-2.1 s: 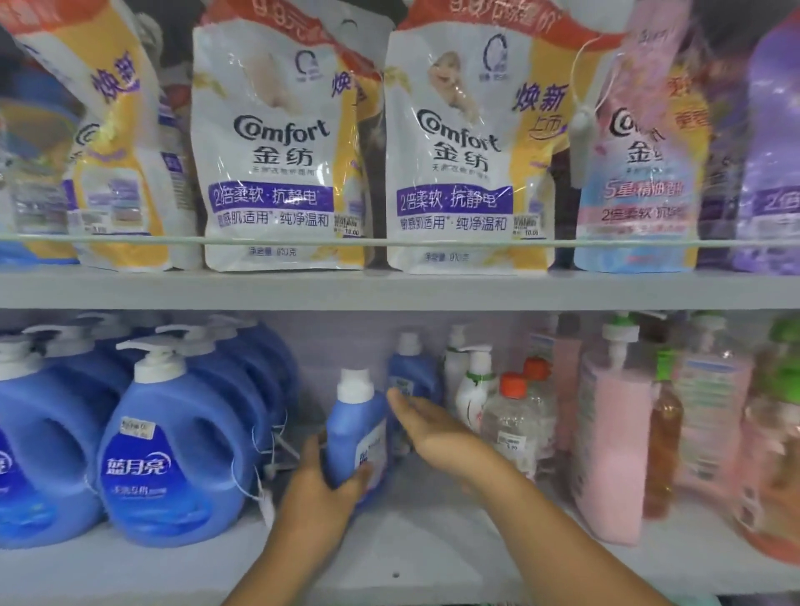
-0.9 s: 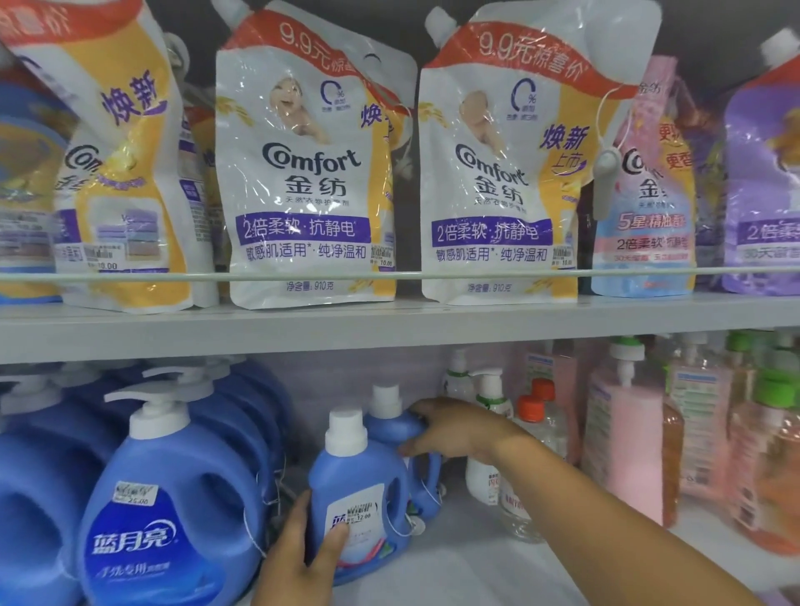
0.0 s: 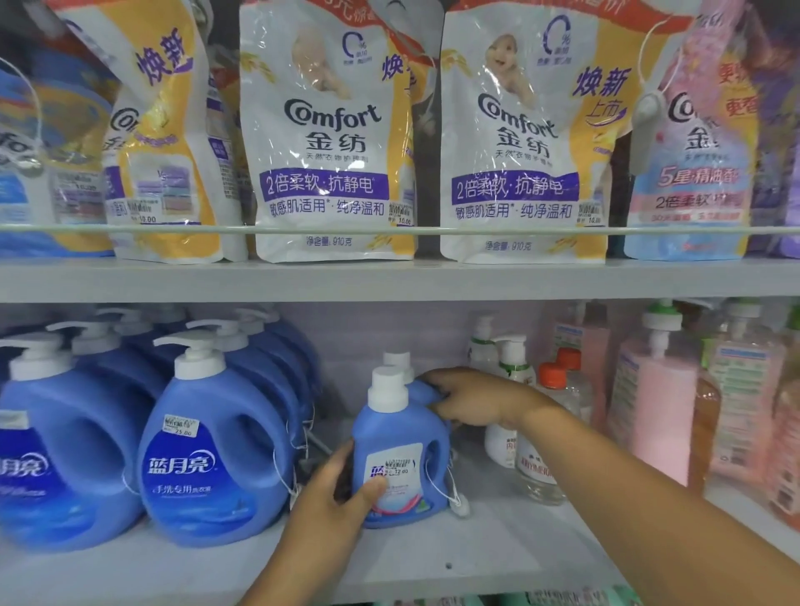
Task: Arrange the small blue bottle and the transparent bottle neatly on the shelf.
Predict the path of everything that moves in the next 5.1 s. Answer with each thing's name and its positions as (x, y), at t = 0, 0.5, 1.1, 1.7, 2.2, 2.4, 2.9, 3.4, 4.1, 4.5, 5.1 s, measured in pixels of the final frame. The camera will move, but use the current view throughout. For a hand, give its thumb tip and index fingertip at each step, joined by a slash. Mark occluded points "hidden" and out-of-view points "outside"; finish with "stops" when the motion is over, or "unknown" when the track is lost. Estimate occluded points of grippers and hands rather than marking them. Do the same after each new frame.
small blue detergent bottle: (399, 454) (401, 447) (401, 441) stops
clear bottle with red cap: (548, 437) (548, 437) (548, 437) (548, 437) (548, 437) (548, 437) (543, 430) (532, 457) (485, 487) (467, 484) (638, 515)
clear bottle with red cap: (574, 394) (574, 394) (574, 394) (574, 394) (574, 394) (574, 394) (574, 394) (574, 394) (561, 407) (562, 474) (780, 516)
left hand: (380, 487)/(371, 443) (390, 471)/(378, 423) (411, 431)/(383, 391) (379, 446)/(376, 413) (377, 458)/(375, 428) (377, 455)/(359, 421) (591, 470)/(523, 407) (575, 493)/(538, 446) (512, 532)/(473, 462) (492, 533)/(452, 458) (695, 583)/(601, 481)
right hand: (424, 418)/(408, 400) (391, 440)/(413, 374) (402, 460)/(424, 388) (411, 467)/(429, 410) (408, 476)/(426, 418) (409, 471)/(427, 416) (663, 459)/(675, 441) (643, 468)/(688, 423) (546, 388)/(561, 376) (542, 490)/(576, 429) (752, 551)/(773, 507)

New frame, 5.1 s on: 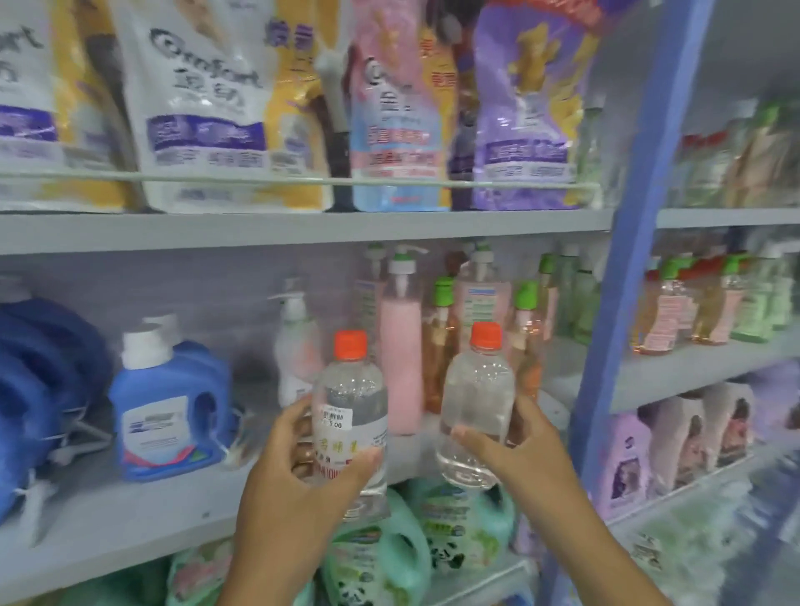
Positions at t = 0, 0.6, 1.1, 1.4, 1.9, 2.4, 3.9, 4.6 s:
clear bottle with red cap: (349, 425) outside outside outside (769, 167) (719, 171) (736, 167) (736, 167)
clear bottle with red cap: (478, 407) outside outside outside outside (788, 174) outside outside
green bottle with white pump: hidden hidden hidden (746, 165) (746, 165) (746, 165) (698, 156) (699, 132)
orange soap bottle with green pump: hidden (752, 170) (752, 170) (752, 170) (752, 170) (752, 170) (746, 170) (721, 167)
left hand: (383, 467)/(329, 404) outside outside/(790, 135) outside/(761, 140) (761, 178)/(724, 166) (702, 180)/(674, 185) (710, 146)/(684, 116) (763, 140)/(730, 120)
right hand: (453, 436)/(472, 401) outside outside outside outside (768, 180)/(767, 191) (769, 156)/(753, 154) (755, 166)/(739, 163)

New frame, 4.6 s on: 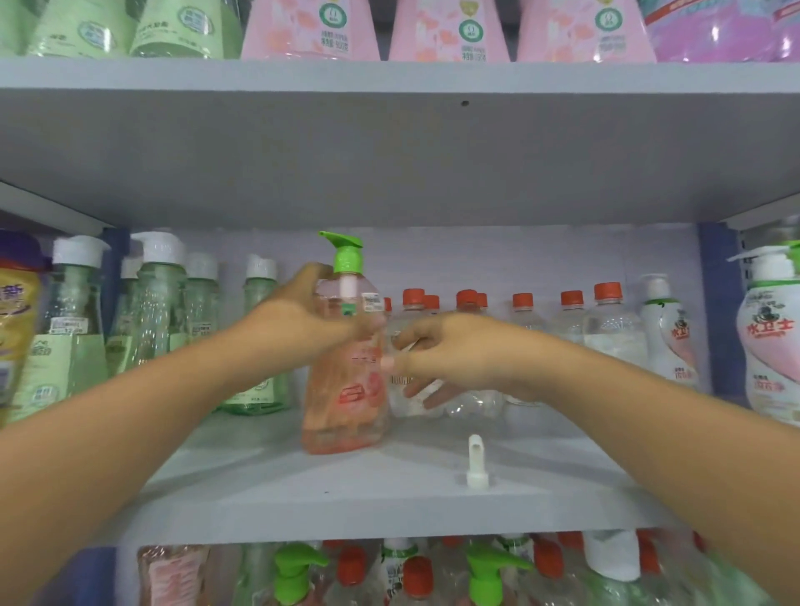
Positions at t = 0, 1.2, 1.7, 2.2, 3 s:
clear bottle with red cap: (412, 354) (404, 357) (321, 363) (329, 359) (335, 358)
clear bottle with red cap: (614, 346) (541, 356) (564, 372) stops
orange soap bottle with green pump: (346, 362) (218, 343) stops
clear bottle with red cap: (388, 344) (388, 344) (388, 344) (380, 359) (382, 360)
left hand: (389, 314)/(351, 283) (428, 337)/(408, 299) (344, 331)/(325, 303) (336, 309)/(327, 306) (344, 309)/(330, 322)
right hand: (381, 363)/(391, 352) (514, 329)/(546, 294) (376, 293)/(379, 284) (374, 306)/(385, 314) (374, 304)/(382, 311)

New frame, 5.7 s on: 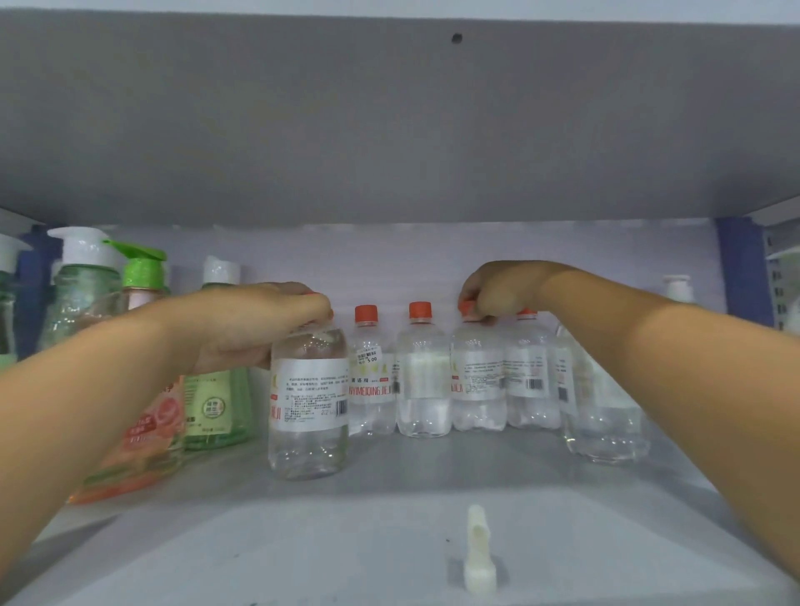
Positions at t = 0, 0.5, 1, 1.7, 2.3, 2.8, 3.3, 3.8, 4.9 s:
clear bottle with red cap: (600, 387) (600, 387) (600, 373) (600, 387) (600, 387) (600, 387) (600, 387) (600, 387) (484, 383)
clear bottle with crooked red cap: (309, 390) (323, 388) (336, 385) (342, 389) (337, 387) (301, 387) (297, 318) stops
clear bottle with red cap: (422, 371) (422, 371) (422, 371) (425, 374) (421, 374) (421, 373) (467, 379) stops
clear bottle with red cap: (478, 369) (478, 368) (478, 368) (478, 368) (478, 368) (478, 368) (478, 368) (478, 369) (501, 372)
right hand: (476, 313)/(472, 319) (455, 270)/(481, 296) (545, 294)/(555, 305) (399, 296)/(442, 307) (411, 314)/(437, 321) (403, 319)/(431, 324) (443, 276)/(477, 287) (463, 305)/(478, 315) (496, 348)/(503, 341)

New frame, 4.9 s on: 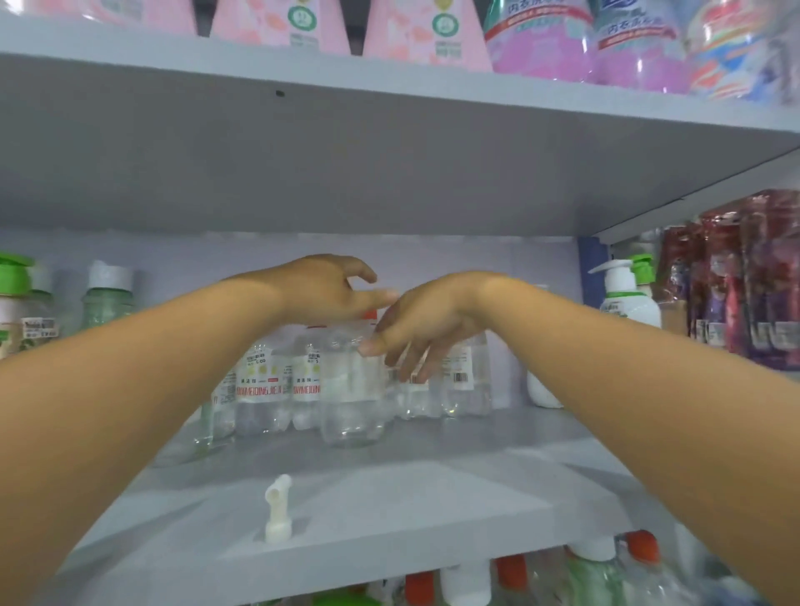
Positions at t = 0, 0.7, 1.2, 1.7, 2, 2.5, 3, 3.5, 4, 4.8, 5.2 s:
clear bottle with red cap: (355, 379) (307, 382) (307, 382) (307, 382) (307, 382) (307, 382) (307, 382) (307, 382) (282, 373) (374, 373) (374, 373)
clear bottle with crooked red cap: (188, 419) (188, 419) (188, 419) (188, 419) (188, 419) (188, 419) (188, 419) (188, 419) (174, 384) (119, 390) (128, 388)
clear bottle with red cap: (419, 381) (421, 361) (424, 361) (422, 364) (420, 363) (421, 362) (420, 363) (417, 356) stops
left hand: (398, 294)/(381, 282) (407, 311)/(396, 318) (431, 313)/(404, 317) (429, 310)/(411, 318) (430, 314)/(407, 323) (428, 314)/(412, 317) (427, 314)/(406, 319) (368, 267)/(354, 253) (216, 339)/(169, 301) (159, 340)/(143, 322) (147, 343)/(133, 321)
right hand: (360, 347)/(381, 341) (450, 314)/(461, 313) (437, 323)/(458, 312) (444, 331)/(461, 335) (445, 327)/(457, 332) (451, 331)/(457, 332) (454, 333)/(459, 336) (455, 312)/(471, 296) (242, 330)/(291, 303) (264, 291)/(280, 271) (190, 328)/(209, 329)

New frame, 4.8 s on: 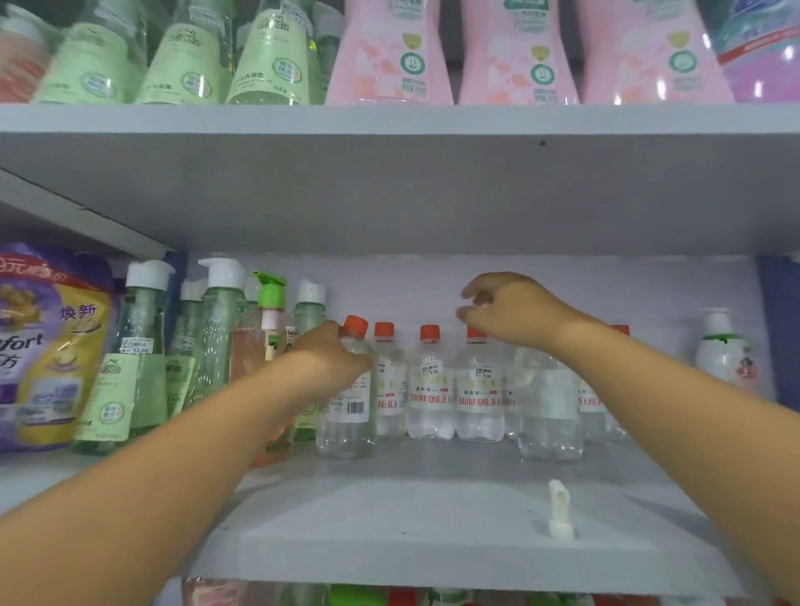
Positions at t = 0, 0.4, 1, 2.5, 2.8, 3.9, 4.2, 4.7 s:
clear bottle with red cap: (389, 382) (392, 379) (459, 392) (445, 389) (439, 394) (364, 384) (363, 387) (374, 385)
clear bottle with red cap: (549, 394) (549, 394) (549, 394) (549, 394) (549, 394) (444, 384) (432, 387) (437, 386)
clear bottle with crooked red cap: (348, 390) (347, 389) (373, 387) (381, 384) (380, 387) (397, 377) (397, 377) hidden
left hand: (374, 350)/(352, 334) (358, 352)/(340, 332) (384, 368)/(366, 342) (406, 355)/(381, 351) (402, 357)/(381, 352) (405, 371)/(360, 326) (383, 374)/(369, 329) (375, 369)/(365, 333)
right hand: (457, 310)/(461, 292) (374, 339)/(385, 341) (443, 324)/(439, 328) (431, 326)/(439, 335) (422, 328)/(435, 339) (423, 344)/(434, 325) (393, 335)/(431, 325) (416, 323)/(436, 329)

